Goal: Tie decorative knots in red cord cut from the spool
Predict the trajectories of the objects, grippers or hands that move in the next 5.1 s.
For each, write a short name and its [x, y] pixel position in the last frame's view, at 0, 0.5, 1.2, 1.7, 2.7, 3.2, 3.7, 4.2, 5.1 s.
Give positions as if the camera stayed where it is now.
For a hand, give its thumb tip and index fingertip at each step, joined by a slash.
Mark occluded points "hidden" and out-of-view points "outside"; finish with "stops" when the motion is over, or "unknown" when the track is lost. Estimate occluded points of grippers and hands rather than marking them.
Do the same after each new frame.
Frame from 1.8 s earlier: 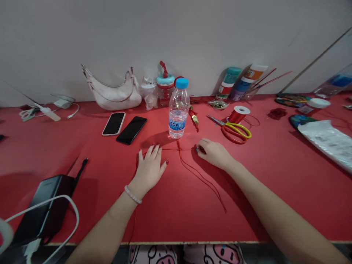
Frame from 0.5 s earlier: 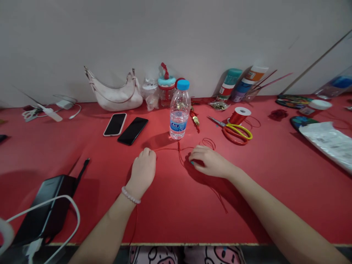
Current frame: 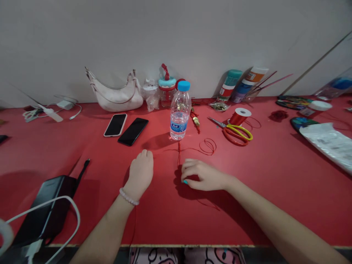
left hand: [149, 158]/[152, 161] [168, 154]/[166, 152] [173, 159]/[174, 157] [168, 162]/[172, 153] [175, 159]/[179, 151] [175, 159]/[180, 151] [172, 156]/[177, 149] [169, 156]/[171, 156] [168, 154]/[172, 151]
right hand: [188, 181]/[182, 185] [187, 182]/[182, 179] [195, 184]/[191, 183] [207, 152]/[202, 152] [206, 157]/[200, 158] [206, 156]/[202, 157] [191, 157]/[177, 148] [193, 154]/[182, 151] [193, 156]/[189, 154]

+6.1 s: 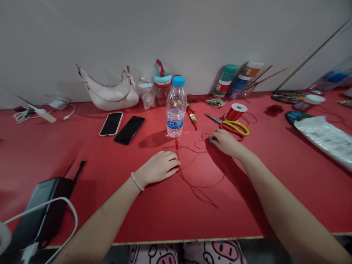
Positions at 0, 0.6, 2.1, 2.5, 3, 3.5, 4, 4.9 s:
left hand: [179, 169]/[179, 167] [177, 166]/[178, 166] [179, 173]/[179, 176] [181, 171]/[181, 173] [169, 161]/[171, 162] [174, 164]/[172, 168] [175, 162]/[173, 165] [175, 164]/[170, 167]
right hand: [212, 139]/[210, 141] [259, 110]/[263, 103] [198, 171]/[199, 176] [190, 169]/[191, 173] [184, 166]/[185, 170] [187, 169]/[186, 172] [186, 169]/[186, 172] [182, 168]/[183, 170]

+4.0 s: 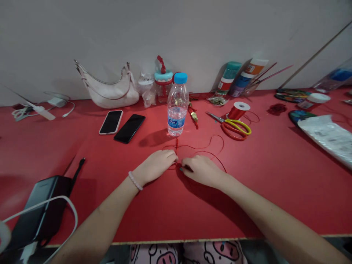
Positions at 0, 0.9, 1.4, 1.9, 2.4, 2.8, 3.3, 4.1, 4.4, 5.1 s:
left hand: [175, 161]/[174, 164] [175, 163]/[171, 166] [152, 141]/[154, 141] [133, 129]/[131, 134] [162, 154]/[161, 150] [147, 147]/[146, 148] [150, 148]/[151, 149] [146, 148]/[145, 146] [150, 148]/[149, 145] [155, 150]/[157, 143]
right hand: [187, 168]/[187, 171] [183, 167]/[184, 169] [204, 158]/[207, 143] [220, 146]/[221, 150] [206, 147]/[203, 147] [221, 141]/[218, 141] [210, 143]/[205, 146] [215, 142]/[210, 144] [213, 142]/[210, 143] [201, 146]/[195, 138]

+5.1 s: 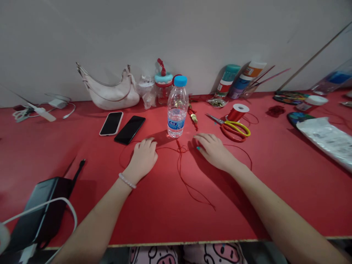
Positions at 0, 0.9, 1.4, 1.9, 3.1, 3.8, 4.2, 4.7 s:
left hand: [154, 151]/[157, 144] [164, 155]/[170, 146] [168, 159]/[174, 150] [168, 160]/[178, 152] [157, 151]/[160, 152] [147, 151]/[151, 149] [158, 152]/[161, 148] [169, 156]/[177, 147]
right hand: [200, 147]/[194, 139] [187, 156]/[179, 146] [187, 156]/[179, 149] [188, 155]/[180, 151] [204, 146]/[200, 146] [208, 148]/[203, 148] [194, 150]/[186, 144] [184, 158]/[176, 151]

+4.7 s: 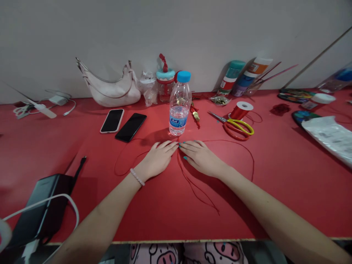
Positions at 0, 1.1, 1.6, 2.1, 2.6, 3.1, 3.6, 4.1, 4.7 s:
left hand: [170, 154]/[179, 146] [173, 153]/[177, 148] [173, 150]/[175, 150] [170, 149]/[175, 145] [168, 149]/[176, 143] [168, 151]/[180, 145] [178, 153]/[181, 144] [179, 177]/[182, 146] [196, 224]/[204, 177]
right hand: [186, 156]/[178, 149] [189, 151]/[184, 150] [189, 149]/[181, 145] [191, 150]/[180, 145] [190, 152]/[181, 146] stops

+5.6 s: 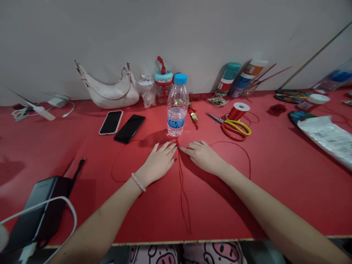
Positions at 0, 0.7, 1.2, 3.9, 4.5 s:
left hand: [175, 157]/[178, 148] [163, 152]/[167, 153] [158, 158]/[159, 160] [184, 179]/[173, 173] [176, 180]/[171, 178]
right hand: [191, 153]/[179, 148] [191, 152]/[180, 149] [188, 152]/[184, 148] [204, 181]/[199, 184] [204, 173]/[197, 175]

